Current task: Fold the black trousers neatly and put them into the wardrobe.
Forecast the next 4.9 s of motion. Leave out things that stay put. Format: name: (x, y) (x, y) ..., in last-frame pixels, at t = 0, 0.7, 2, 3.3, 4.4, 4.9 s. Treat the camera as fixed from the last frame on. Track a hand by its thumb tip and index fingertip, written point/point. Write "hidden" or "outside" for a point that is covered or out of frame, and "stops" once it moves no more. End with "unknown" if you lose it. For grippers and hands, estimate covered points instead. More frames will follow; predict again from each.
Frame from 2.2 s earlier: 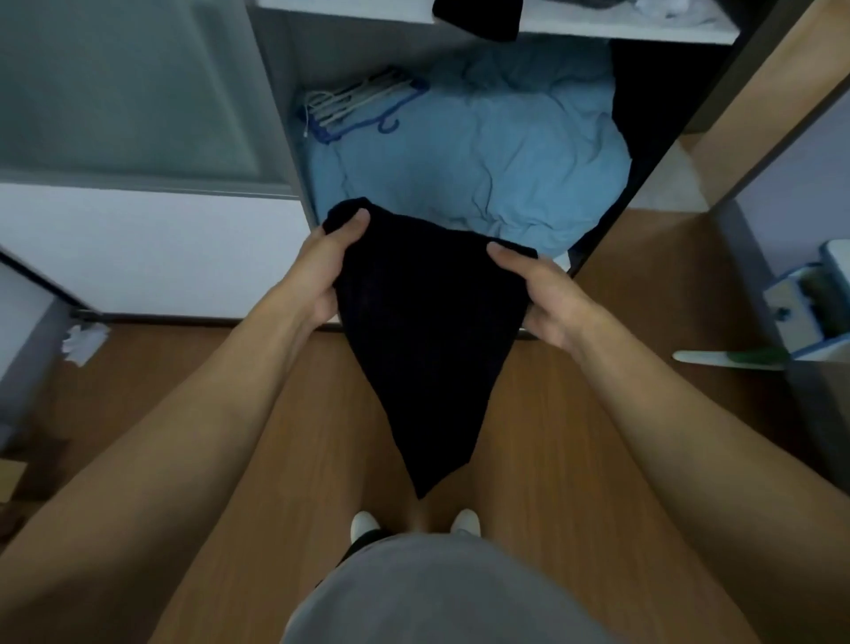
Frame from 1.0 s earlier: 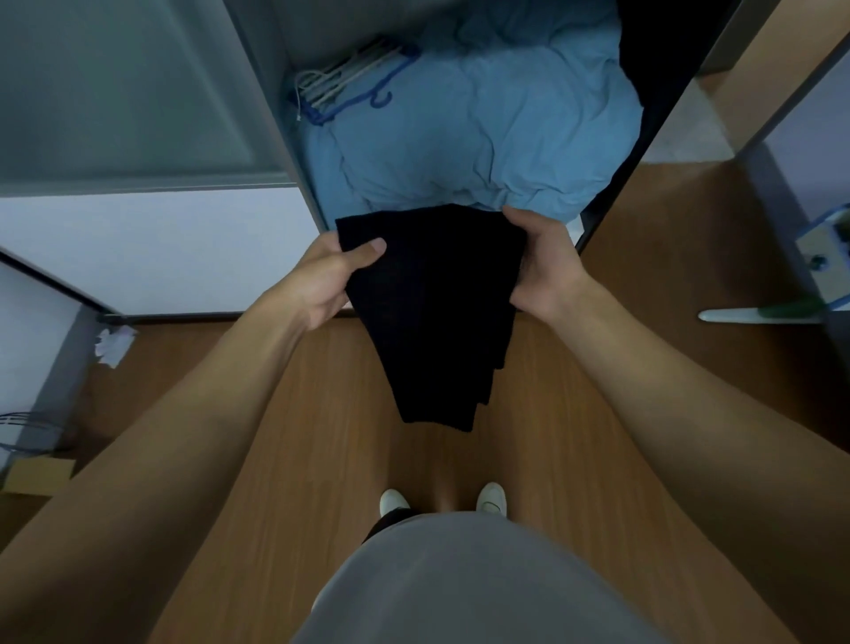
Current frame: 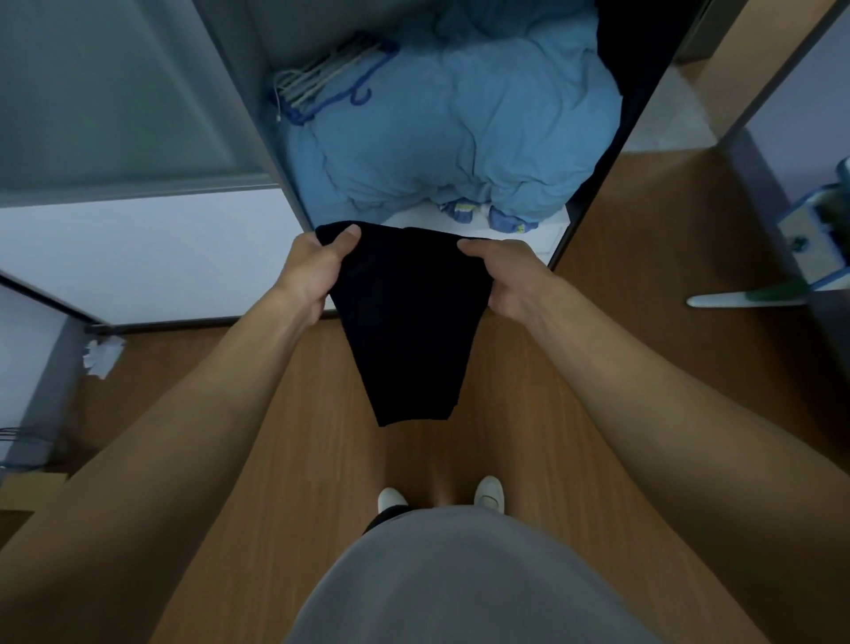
plain black trousers: (409, 316) (406, 322) (461, 298) (371, 318) (420, 319) (412, 336)
left hand: (358, 227)/(367, 234) (377, 283)/(355, 252) (430, 301)/(417, 250) (327, 203)/(334, 226) (378, 280)/(383, 275) (374, 287)/(347, 268)
right hand: (454, 247)/(455, 252) (457, 292)/(453, 255) (506, 209)/(489, 203) (405, 267)/(388, 271) (481, 221)/(448, 245) (459, 263)/(453, 275)

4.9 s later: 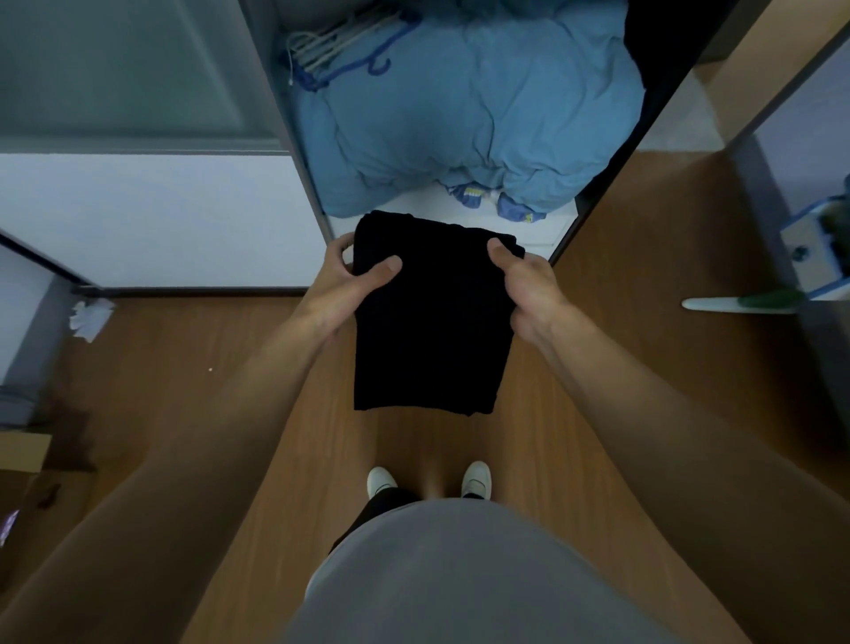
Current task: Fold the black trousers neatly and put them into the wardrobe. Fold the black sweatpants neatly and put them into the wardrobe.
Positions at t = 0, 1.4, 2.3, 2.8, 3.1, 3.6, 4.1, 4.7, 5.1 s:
plain black trousers: (432, 313) (514, 281) outside outside outside outside outside outside outside
left hand: (400, 261)/(368, 240) (478, 293)/(488, 230) (469, 22)/outside outside outside outside outside outside outside
right hand: (486, 242)/(477, 256) (547, 249)/(541, 246) outside outside outside outside outside outside outside

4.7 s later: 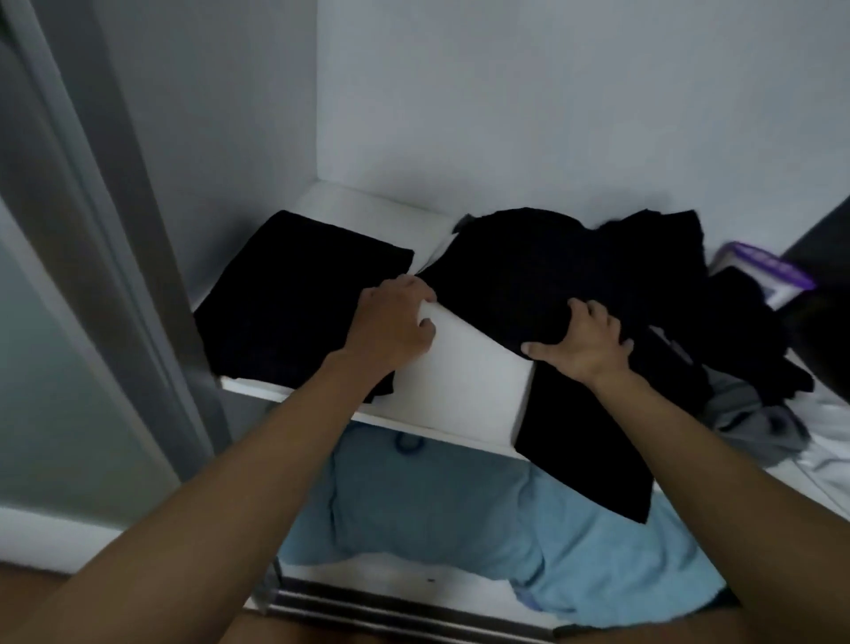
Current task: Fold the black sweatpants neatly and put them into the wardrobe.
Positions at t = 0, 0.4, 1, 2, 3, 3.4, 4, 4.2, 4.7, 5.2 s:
black sweatpants with stripes and white waistband lining: (545, 312) (549, 323) (588, 378) outside outside outside outside outside outside outside
left hand: (426, 318)/(433, 296) (462, 327)/(456, 342) (531, 361)/(532, 328) outside unknown
right hand: (522, 346)/(568, 305) (589, 312)/(588, 323) (530, 503)/(542, 511) outside outside outside unknown

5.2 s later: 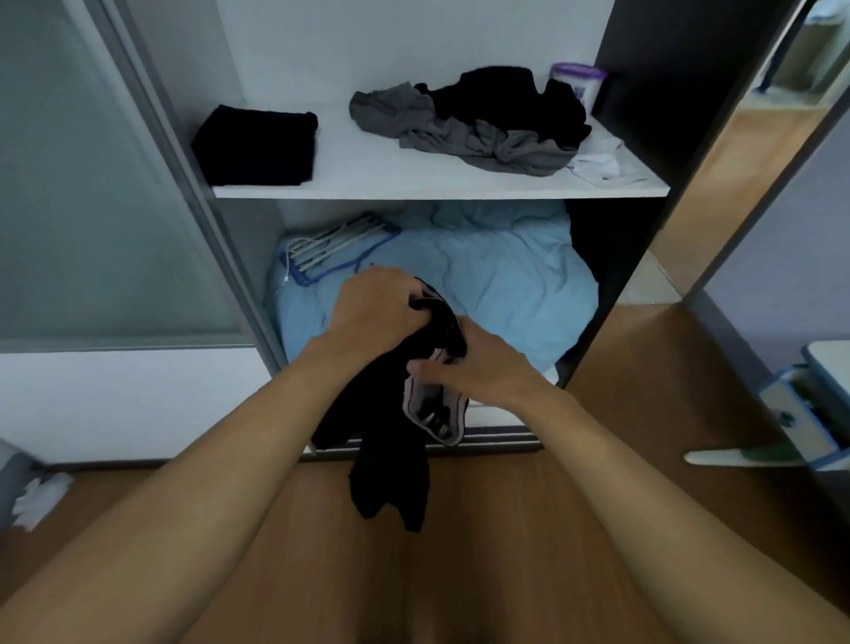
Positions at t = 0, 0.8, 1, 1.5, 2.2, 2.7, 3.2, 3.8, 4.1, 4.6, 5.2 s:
black sweatpants with stripes and white waistband lining: (392, 398) (348, 422) (360, 420) (393, 411) (352, 390) (343, 398) (387, 388) (439, 386) (430, 404) (434, 382) (440, 361)
left hand: (424, 305)/(415, 320) (371, 310)/(337, 332) (370, 315)/(327, 340) (356, 322)/(343, 319) (312, 296)/(335, 284) (307, 295)/(328, 299) (342, 317)/(333, 297) (421, 284)/(426, 272) (398, 334)/(405, 333) (416, 311)/(417, 291) (398, 288)/(410, 299)
right hand: (408, 365)/(431, 332) (398, 355)/(415, 350) (429, 339)/(434, 349) (416, 335)/(438, 343) (430, 348)/(411, 342) (407, 359)/(406, 328) (422, 304)/(418, 275) (496, 324)/(486, 323) (474, 337)/(463, 333) (490, 302)/(488, 285) (479, 333)/(468, 336)

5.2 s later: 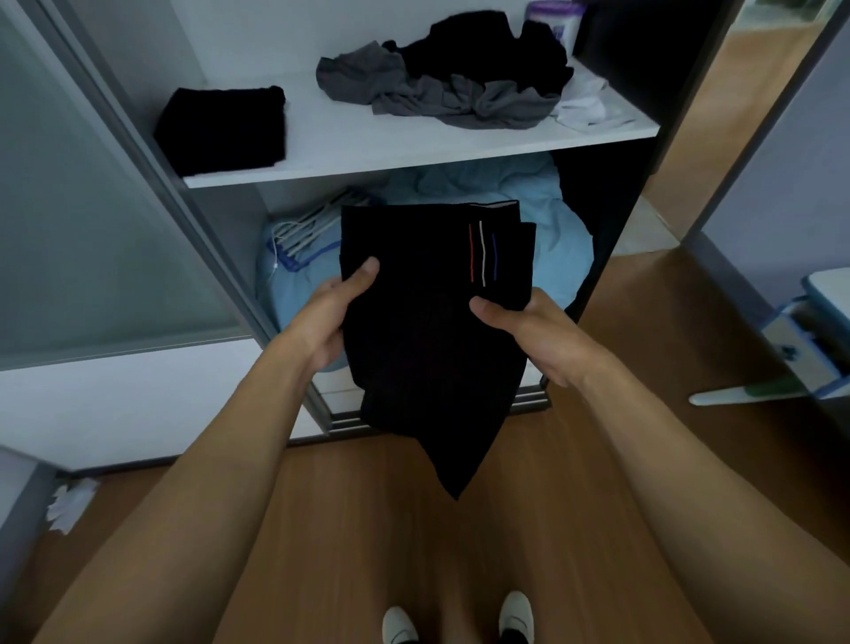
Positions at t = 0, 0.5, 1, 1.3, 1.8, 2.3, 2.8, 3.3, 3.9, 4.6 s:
black sweatpants with stripes and white waistband lining: (436, 332) (446, 413) (419, 430) (439, 448) (425, 466) (451, 476) (435, 449) (425, 452) (454, 452) (480, 438)
left hand: (384, 262)/(399, 272) (406, 319)/(419, 319) (338, 354)/(375, 360) (390, 403)/(394, 397) (372, 395)/(377, 400) (395, 424)/(396, 418) (390, 405)/(396, 401) (373, 393)/(378, 394) (381, 399)/(386, 385) (412, 370)/(429, 365)
right hand: (472, 300)/(461, 304) (506, 291)/(483, 308) (472, 368)/(464, 363) (478, 385)/(474, 387) (477, 407)/(465, 403) (488, 391)/(463, 409) (477, 405)/(464, 402) (465, 415)/(455, 406) (486, 388)/(492, 377) (505, 416)/(503, 383)

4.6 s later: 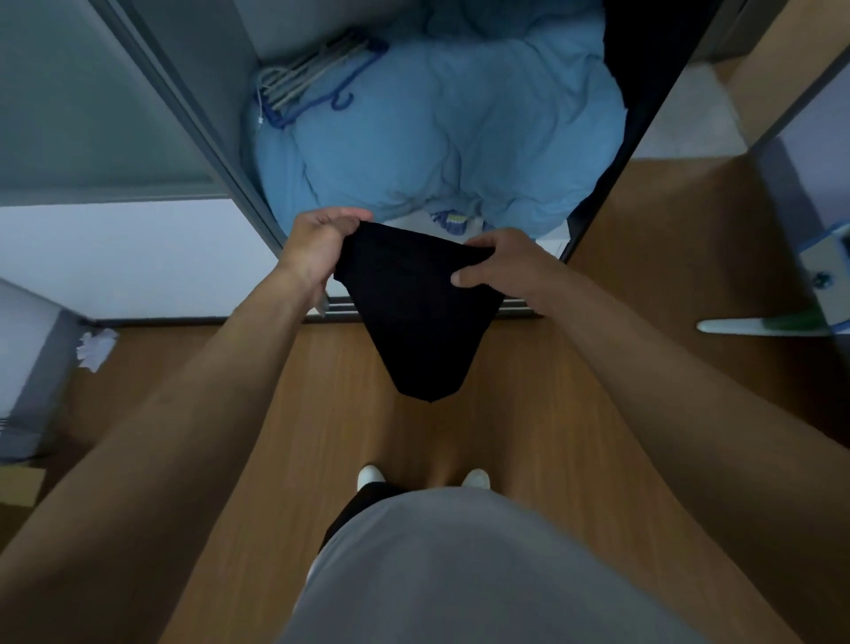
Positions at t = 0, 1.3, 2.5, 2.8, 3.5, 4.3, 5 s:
black sweatpants with stripes and white waistband lining: (422, 305) (532, 286) (395, 298) (354, 294) (256, 284) (308, 272) outside
left hand: (357, 224)/(374, 220) (472, 258)/(453, 232) (292, 211)/(324, 226) (292, 241)/(317, 245) (226, 235)/(237, 198) (276, 276)/(291, 219) outside
right hand: (449, 283)/(459, 252) (550, 155)/(526, 175) (411, 219)/(404, 219) (374, 229)/(368, 234) (284, 271)/(322, 231) (315, 216)/(315, 221) outside

